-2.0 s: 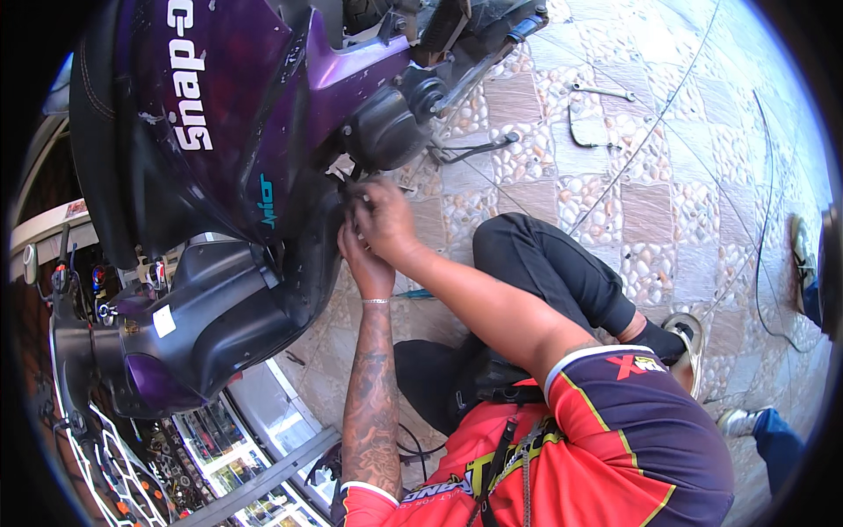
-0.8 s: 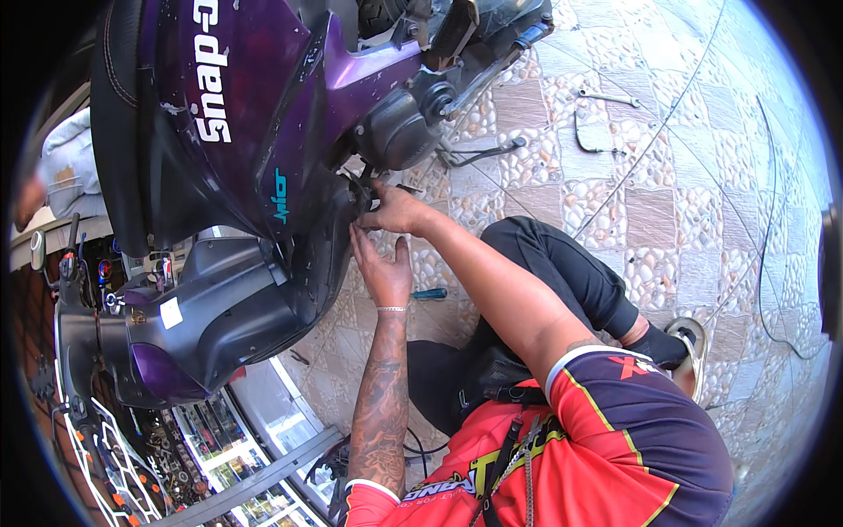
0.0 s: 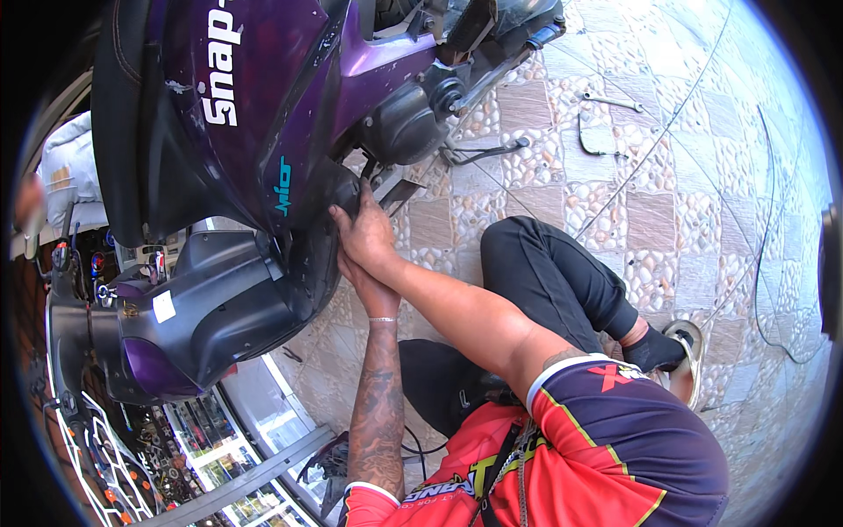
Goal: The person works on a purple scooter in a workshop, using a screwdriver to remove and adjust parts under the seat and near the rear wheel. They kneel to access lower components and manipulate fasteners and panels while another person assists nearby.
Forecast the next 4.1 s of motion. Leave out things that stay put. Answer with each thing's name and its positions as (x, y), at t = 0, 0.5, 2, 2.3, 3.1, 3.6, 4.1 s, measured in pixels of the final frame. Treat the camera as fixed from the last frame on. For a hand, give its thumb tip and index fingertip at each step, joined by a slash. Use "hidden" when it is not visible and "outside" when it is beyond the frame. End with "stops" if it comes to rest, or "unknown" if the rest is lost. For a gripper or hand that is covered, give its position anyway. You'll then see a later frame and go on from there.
long screwdriver with teal handle: (418, 293) (418, 293) (399, 299) (416, 282) (443, 288) (468, 268) (480, 240)
left hand: (383, 247)/(348, 233) (398, 251)/(344, 234) (405, 310)/(407, 310) (406, 315)/(407, 313) (399, 328)/(397, 329) (394, 310)/(398, 300) (418, 289)/(424, 284)
right hand: (335, 212)/(370, 181) (342, 221)/(371, 175) (434, 294)/(413, 269) (447, 281)/(441, 267) (492, 256)/(509, 259) (528, 239)/(527, 234) (543, 204)/(528, 194)

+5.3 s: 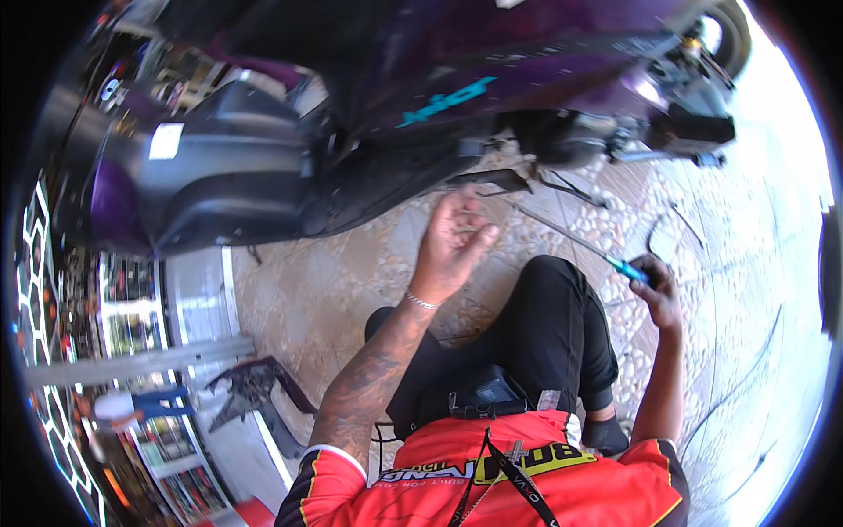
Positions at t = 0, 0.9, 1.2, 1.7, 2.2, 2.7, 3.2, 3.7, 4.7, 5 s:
long screwdriver with teal handle: (593, 249) (563, 205) (563, 198) (565, 188) (560, 181) (559, 178) (554, 176) (555, 172) (557, 174) (558, 179)
left hand: (495, 234)/(476, 193) (464, 161)/(431, 141) (458, 160)/(430, 143) (458, 159)/(429, 143) (461, 162)/(432, 148) (464, 163)/(438, 148) stops
right hand: (630, 286)/(632, 271) (606, 241)/(606, 226) (604, 232)/(603, 217) (603, 219)/(604, 199) (609, 205)/(602, 191) (612, 200)/(607, 189) (618, 187)/(609, 192) (612, 182)/(607, 187) (602, 192)/(598, 184) (605, 193)/(600, 192)

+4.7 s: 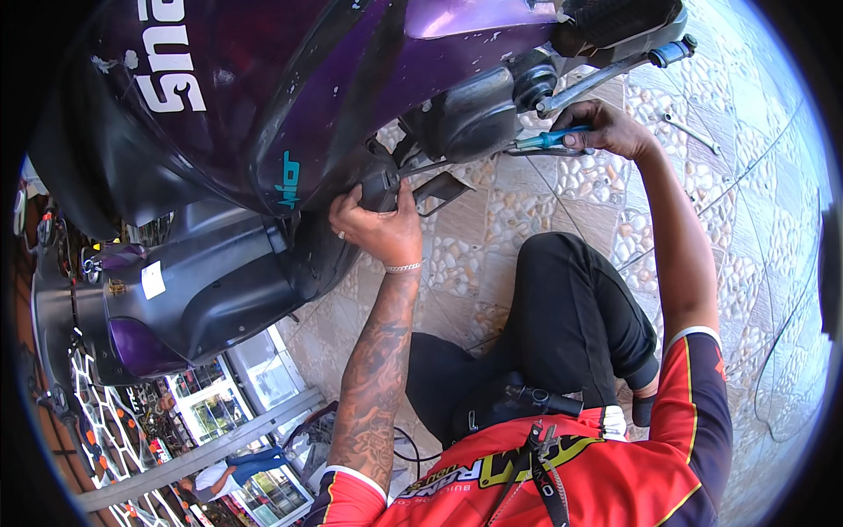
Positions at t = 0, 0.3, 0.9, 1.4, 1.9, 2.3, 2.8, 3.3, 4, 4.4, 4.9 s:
left hand: (403, 184)/(360, 189) (404, 183)/(360, 189) (408, 185)/(365, 188) (415, 184)/(375, 185) (419, 183)/(376, 183) (415, 185)/(369, 186) stops
right hand: (563, 146)/(558, 136) (565, 147)/(563, 145) (578, 138)/(571, 136) (582, 127)/(576, 133) (579, 119)/(580, 137) (575, 134)/(574, 129) (569, 127)/(571, 131) (572, 132)/(566, 133) (572, 125)/(565, 129) (563, 122)/(564, 134) (566, 127)/(569, 142)

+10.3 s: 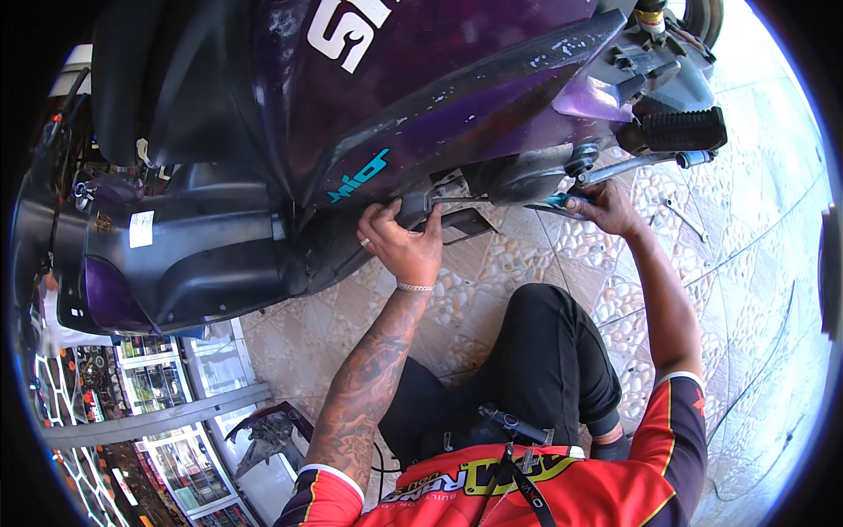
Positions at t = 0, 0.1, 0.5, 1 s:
long screwdriver with teal handle: (524, 199) (523, 200) (575, 216) (500, 258)
left hand: (437, 210)/(397, 202) (438, 210)/(397, 202) (443, 222)/(401, 202) (382, 292)/(340, 286)
right hand: (566, 206)/(571, 203) (568, 201)/(571, 202) (609, 233)/(613, 239) (533, 260)/(541, 251)

